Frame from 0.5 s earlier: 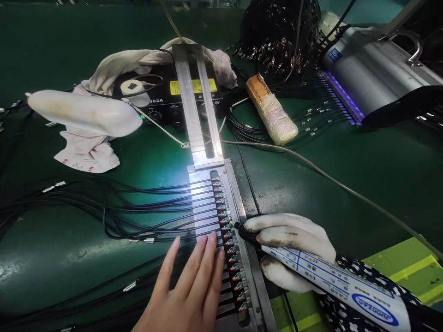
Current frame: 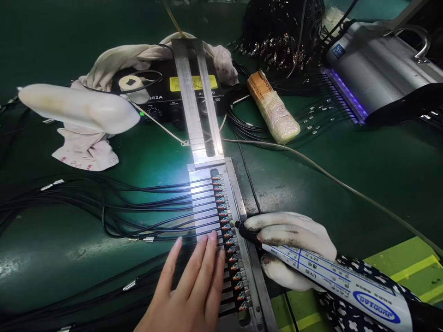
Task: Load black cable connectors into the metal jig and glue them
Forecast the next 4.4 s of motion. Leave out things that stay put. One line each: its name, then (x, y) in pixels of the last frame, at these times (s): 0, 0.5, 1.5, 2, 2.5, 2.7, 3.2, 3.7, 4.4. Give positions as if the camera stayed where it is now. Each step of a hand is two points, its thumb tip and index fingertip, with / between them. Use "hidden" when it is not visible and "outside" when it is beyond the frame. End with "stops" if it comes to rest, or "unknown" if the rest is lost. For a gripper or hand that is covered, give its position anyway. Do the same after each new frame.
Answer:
black glue syringe with white and blue label: (328, 275) (331, 278) (334, 278) (330, 278) (333, 280) (339, 286) (334, 291) (334, 290) (337, 293)
right hand: (263, 258)/(260, 245) (264, 259)/(262, 247) (267, 254)/(262, 243) (264, 255)/(260, 243) (265, 262)/(261, 247) (272, 266)/(268, 251) (267, 270)/(263, 254) (267, 270)/(264, 255) (268, 272)/(265, 259)

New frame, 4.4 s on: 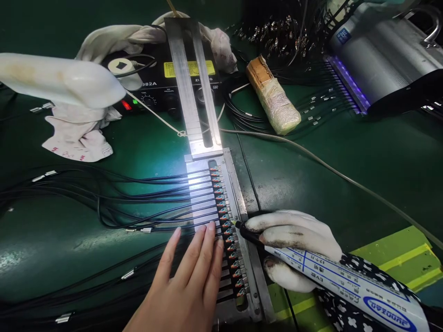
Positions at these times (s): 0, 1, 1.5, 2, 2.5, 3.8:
black glue syringe with white and blue label: (334, 278) (332, 274) (333, 276) (350, 291) (338, 292) (336, 288)
left hand: (224, 292)/(223, 246) (225, 290)/(224, 245) (223, 293)/(223, 248) (224, 294)/(223, 248) (219, 307)/(227, 259) (223, 309)/(227, 260)
right hand: (266, 259)/(263, 246) (266, 253)/(261, 240) (268, 259)/(264, 247) (279, 269)/(274, 254) (267, 274)/(265, 254) (269, 271)/(265, 251)

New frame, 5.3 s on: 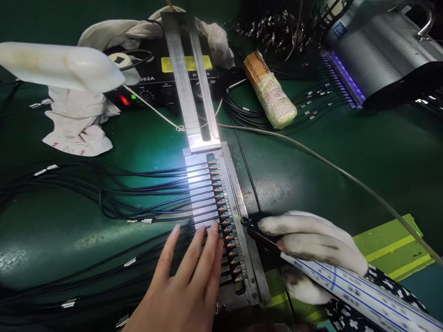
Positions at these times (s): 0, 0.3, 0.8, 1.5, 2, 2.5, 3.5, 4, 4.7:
black glue syringe with white and blue label: (352, 290) (337, 288) (334, 285) (334, 282) (329, 277) (332, 280) (358, 320) (341, 304) (341, 300)
left hand: (218, 294)/(226, 250) (224, 303)/(227, 254) (226, 299)/(227, 254) (229, 299)/(227, 253) (228, 298)/(228, 254) (232, 310)/(226, 255) (216, 317)/(229, 268) (207, 313)/(229, 265) (231, 319)/(229, 267)
right hand: (284, 265)/(278, 252) (269, 273)/(268, 255) (267, 269)/(264, 250) (269, 266)/(265, 251) (268, 263)/(263, 246) (268, 266)/(264, 248) (282, 291)/(276, 273) (268, 285)/(266, 262) (269, 282)/(266, 261)

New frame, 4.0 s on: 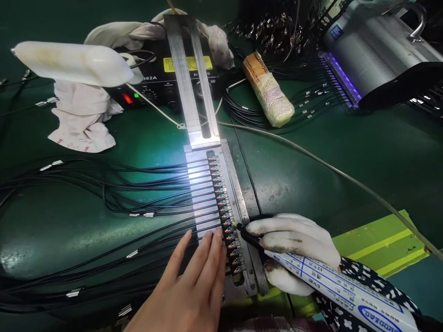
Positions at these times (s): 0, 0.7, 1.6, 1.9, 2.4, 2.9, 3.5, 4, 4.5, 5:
black glue syringe with white and blue label: (332, 286) (332, 281) (335, 282) (335, 281) (330, 278) (333, 280) (339, 288) (352, 311) (340, 300) (341, 299)
left hand: (207, 301)/(228, 257) (229, 307)/(229, 260) (231, 305)/(231, 256) (230, 309)/(230, 259) (231, 305)/(229, 259) (232, 307)/(229, 256) (227, 306)/(230, 258) (224, 317)/(231, 270) (227, 316)/(232, 269) (228, 314)/(232, 268)
right hand: (265, 272)/(264, 250) (265, 267)/(263, 249) (271, 270)/(267, 253) (270, 268)/(266, 252) (268, 267)/(265, 249) (266, 267)/(264, 249) (268, 274)/(266, 255) (280, 283)/(275, 268) (271, 279)/(269, 263) (268, 279)/(267, 261)

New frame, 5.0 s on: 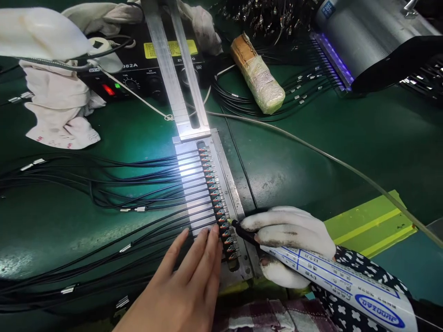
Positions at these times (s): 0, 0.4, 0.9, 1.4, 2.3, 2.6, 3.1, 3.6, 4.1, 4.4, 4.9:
black glue syringe with white and blue label: (328, 275) (332, 280) (329, 275) (329, 274) (336, 295) (333, 293) (340, 301) (340, 300) (335, 293) (336, 292) (348, 320)
left hand: (223, 299)/(227, 255) (222, 295)/(226, 255) (223, 298)/(226, 254) (221, 296)/(227, 253) (220, 302)/(227, 257) (220, 301)/(227, 257) (220, 303)/(227, 260) (219, 304)/(226, 261) (222, 303)/(228, 259) (221, 302)/(227, 259) (226, 313)/(233, 267)
right hand: (258, 262)/(258, 245) (264, 264)/(261, 251) (262, 261)/(259, 246) (259, 262)/(258, 244) (262, 274)/(261, 257) (262, 274)/(261, 258) (266, 277)/(265, 263) (267, 275)/(264, 263) (264, 273)/(262, 257) (262, 272)/(261, 256) (272, 291)/(269, 278)

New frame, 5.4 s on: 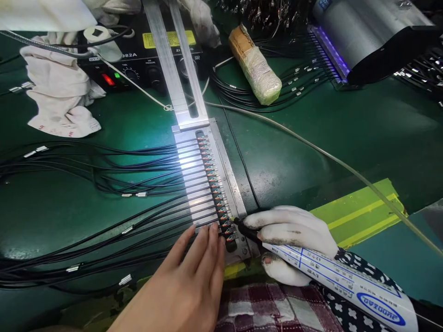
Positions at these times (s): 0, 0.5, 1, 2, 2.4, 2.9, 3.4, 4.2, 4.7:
black glue syringe with white and blue label: (330, 273) (334, 277) (335, 277) (329, 271) (334, 278) (335, 280) (346, 302) (339, 293) (340, 297)
left hand: (220, 280)/(229, 246) (223, 282)/(229, 246) (222, 281)/(229, 247) (222, 281)/(230, 247) (220, 281)/(229, 247) (222, 283)/(229, 248) (223, 297)/(230, 257) (224, 293)/(231, 256) (223, 293)/(231, 255)
right hand: (264, 256)/(260, 244) (265, 258)/(264, 249) (267, 259)/(264, 249) (263, 253)/(261, 243) (267, 261)/(265, 250) (265, 258)/(263, 248) (274, 274)/(270, 264) (267, 268)/(266, 258) (269, 275)/(266, 262)

